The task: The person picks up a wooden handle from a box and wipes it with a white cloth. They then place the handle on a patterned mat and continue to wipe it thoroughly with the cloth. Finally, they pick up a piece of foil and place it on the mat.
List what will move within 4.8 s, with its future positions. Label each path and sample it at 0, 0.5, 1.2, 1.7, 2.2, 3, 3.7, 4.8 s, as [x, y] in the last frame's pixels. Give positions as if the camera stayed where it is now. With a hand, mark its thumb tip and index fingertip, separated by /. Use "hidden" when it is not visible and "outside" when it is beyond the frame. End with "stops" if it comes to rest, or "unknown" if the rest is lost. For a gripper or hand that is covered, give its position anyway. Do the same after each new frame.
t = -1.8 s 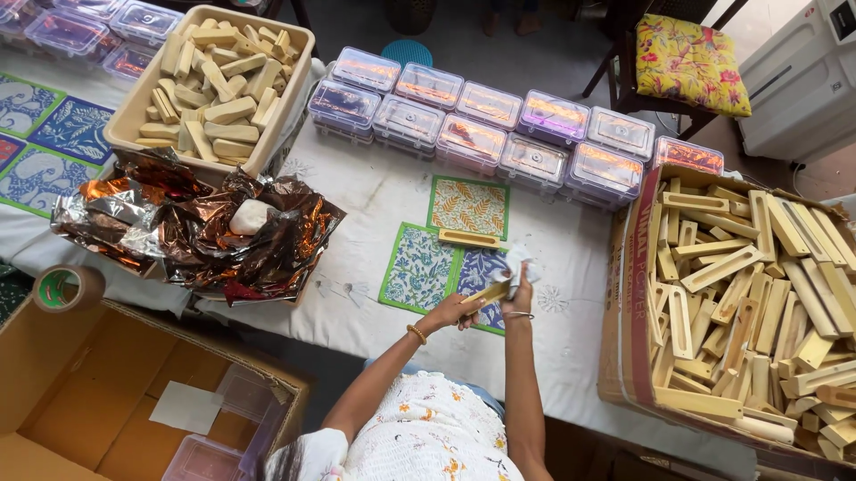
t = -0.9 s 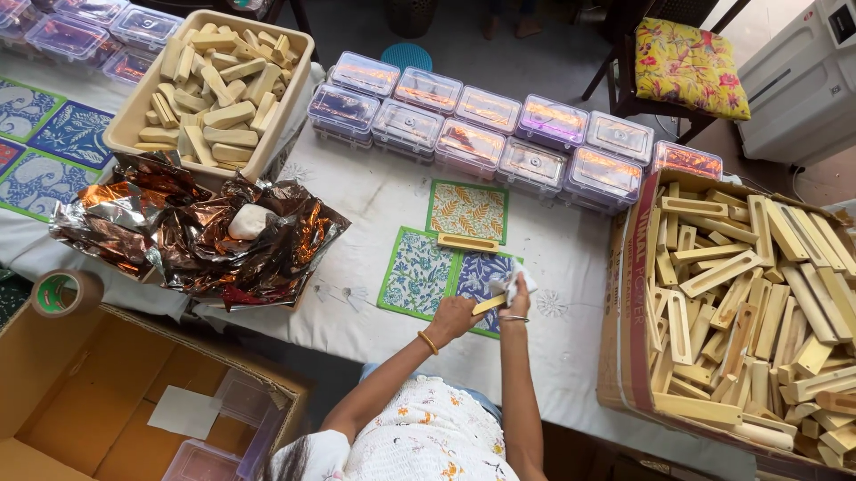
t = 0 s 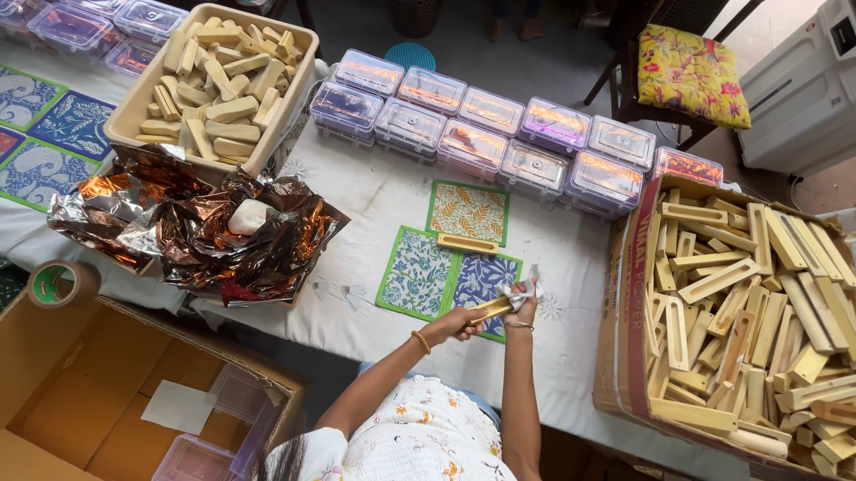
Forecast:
slotted wooden handle: [492, 309] [495, 296] [493, 310] [490, 279] [485, 308] [491, 294] [492, 285] [453, 299]
white cloth: [522, 290] [502, 278] [528, 293] [485, 274] [505, 285] [497, 278] [486, 284] [455, 309]
left hand: [486, 310]/[479, 327] [486, 308]/[473, 308] [492, 321]/[476, 335] [484, 305]/[473, 315] [483, 306]/[473, 321] [482, 295]/[482, 311] [475, 301]/[465, 308] [460, 280]/[446, 281]
right hand: [538, 277]/[527, 287] [506, 270]/[502, 274] [542, 277]/[529, 280] [497, 269]/[486, 269] [521, 271]/[509, 276] [503, 269]/[492, 277] [492, 272]/[484, 275] [438, 309]/[450, 298]

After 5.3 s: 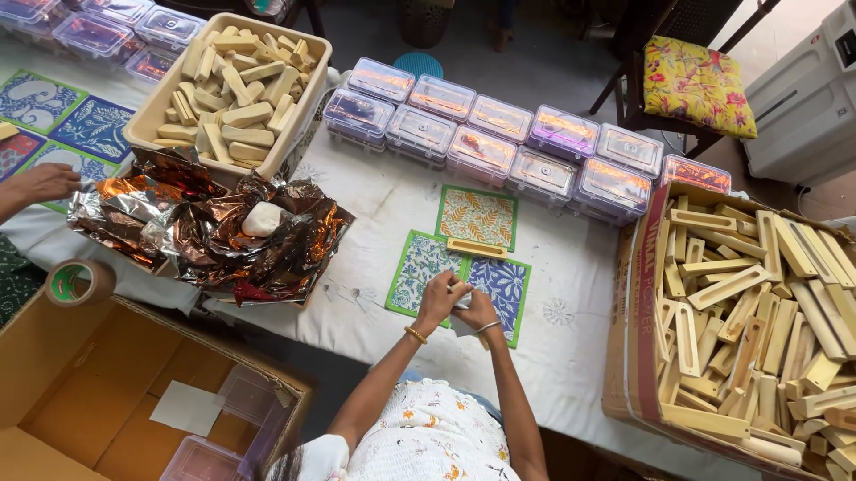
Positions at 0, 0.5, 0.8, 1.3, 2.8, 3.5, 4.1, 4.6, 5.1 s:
slotted wooden handle: [461, 299] [466, 289] [470, 284] [465, 283] [475, 294] [486, 310] [487, 306] [485, 320] [478, 319]
white cloth: [463, 314] [472, 298] [480, 300] [475, 300] [507, 296] [524, 295] [495, 282] [524, 293] [511, 294]
left hand: [467, 282]/[454, 282] [474, 284]/[466, 278] [470, 273]/[462, 266] [465, 274]/[460, 268] [459, 280]/[461, 284] [478, 302]/[484, 318] [486, 308]/[483, 310] [476, 320]/[472, 332] [472, 315]/[470, 329]
right hand: [448, 310]/[460, 296] [459, 304]/[472, 294] [466, 301]/[481, 293] [460, 303]/[474, 294] [515, 279]/[512, 289] [533, 280]/[531, 285] [515, 278]/[500, 271] [535, 282]/[528, 277] [519, 282]/[513, 278]

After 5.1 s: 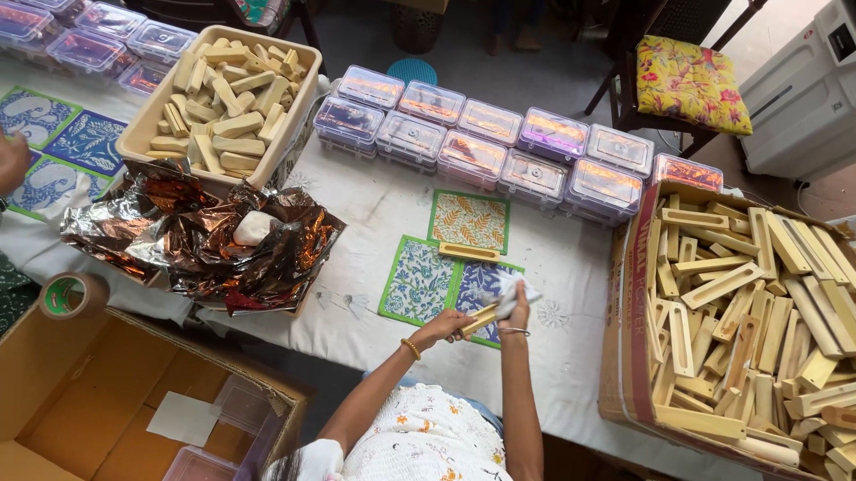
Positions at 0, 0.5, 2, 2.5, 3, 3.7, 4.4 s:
slotted wooden handle: [481, 319] [500, 294] [495, 315] [494, 319] [501, 310] [498, 310] [467, 297]
white cloth: [514, 294] [496, 290] [515, 301] [529, 309] [506, 300] [503, 302] [569, 332]
left hand: [475, 316]/[473, 330] [493, 318]/[480, 322] [495, 330]/[475, 319] [479, 322]/[467, 341] [480, 309]/[481, 333] [482, 328]/[467, 325] [453, 315]/[442, 320]
right hand: [521, 281]/[515, 278] [504, 278]/[499, 277] [525, 280]/[517, 287] [539, 287]/[531, 301] [517, 281]/[509, 293] [504, 285]/[501, 288] [569, 313]/[573, 322]

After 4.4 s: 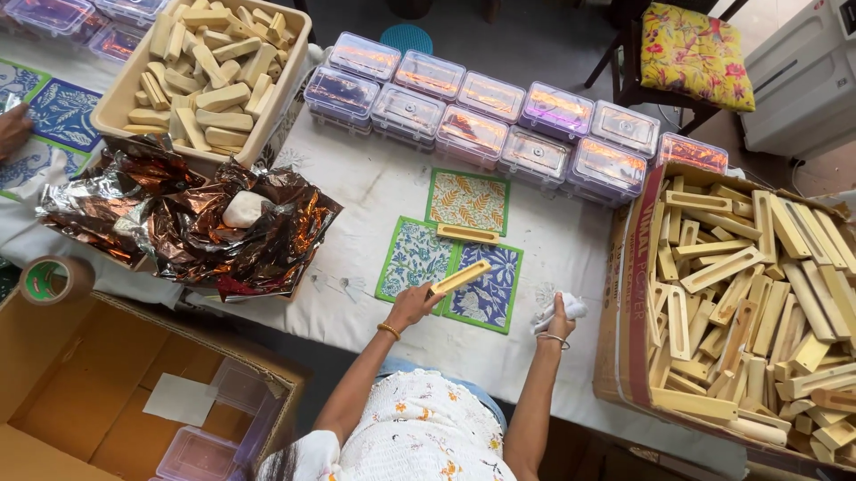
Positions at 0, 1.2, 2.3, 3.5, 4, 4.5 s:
slotted wooden handle: [460, 278] [450, 235] [442, 260] [438, 250] hidden hidden
slotted wooden handle: [468, 234] [450, 239] [443, 265] [438, 256] hidden hidden
white cloth: [562, 310] [544, 293] stops
silver and copper foil sheet: hidden hidden hidden [279, 197] [373, 215] [432, 251]
white stone: [243, 210] [243, 210] [243, 210] [263, 204] [251, 217] [251, 217]
left hand: [446, 296]/[435, 300] [412, 294]/[406, 272] [312, 247]/[314, 235] [251, 207]/[261, 193] [308, 201]/[296, 176] [397, 271]/[389, 274]
right hand: [561, 291]/[565, 299] [462, 244]/[461, 230] [420, 260]/[431, 236] [304, 226]/[293, 220] [416, 234]/[419, 234] [487, 252]/[492, 250]

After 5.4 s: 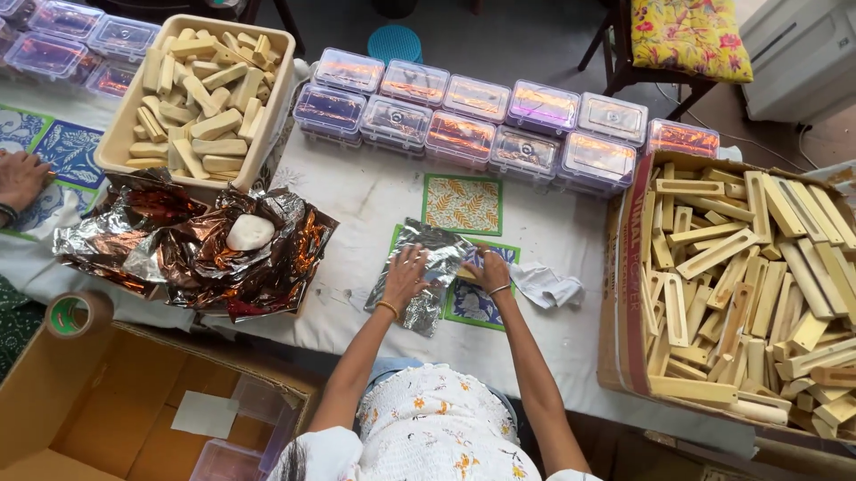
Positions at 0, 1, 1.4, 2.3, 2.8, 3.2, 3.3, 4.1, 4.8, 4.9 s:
slotted wooden handle: [468, 273] [498, 260] [491, 254] [486, 252] [489, 260] [488, 265] stops
slotted wooden handle: [467, 277] [497, 265] [490, 259] [484, 257] [487, 268] stops
silver and copper foil sheet: [425, 274] [479, 298] [471, 300] [476, 304] [483, 311] [486, 308] [486, 308] [484, 308] [482, 301] [481, 302]
left hand: [429, 286]/[427, 251] [493, 295]/[475, 259] [492, 310]/[485, 273] [496, 312]/[491, 282] [481, 289]/[479, 274] [470, 270]/[477, 246] [469, 266]/[482, 247] [469, 262]/[481, 254] [467, 264]/[475, 258] [469, 265]/[475, 258]
right hand: [463, 263]/[478, 242] [511, 281]/[522, 268] [505, 271]/[513, 261] [497, 261]/[503, 253] [494, 280]/[503, 259] [503, 272]/[503, 257] [500, 275]/[502, 257] [496, 275]/[501, 259] [492, 281]/[499, 269] [489, 279]/[498, 269]

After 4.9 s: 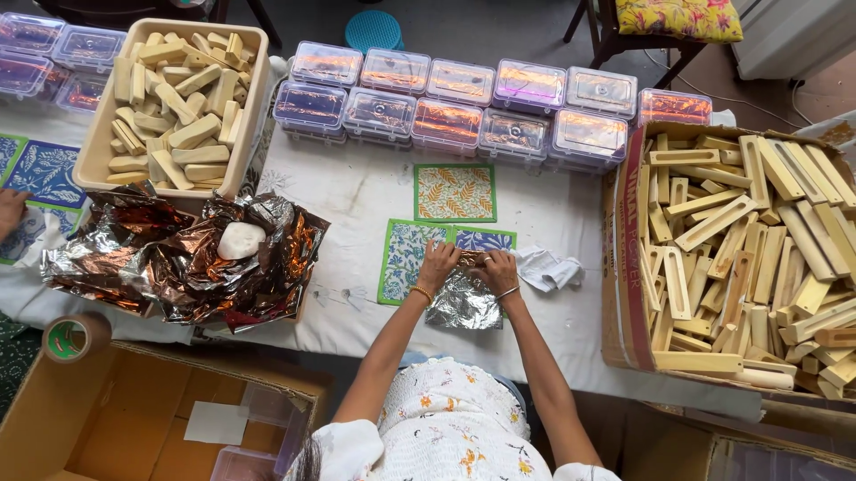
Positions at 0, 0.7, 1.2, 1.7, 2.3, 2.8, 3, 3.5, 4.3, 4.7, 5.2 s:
left hand: [451, 256]/[456, 249] [448, 256]/[452, 243] [447, 256]/[451, 250] [446, 266]/[437, 245] [457, 266]/[456, 248] [453, 266]/[457, 247] [450, 265]/[457, 243] [449, 269]/[454, 243] [452, 266]/[459, 249] stops

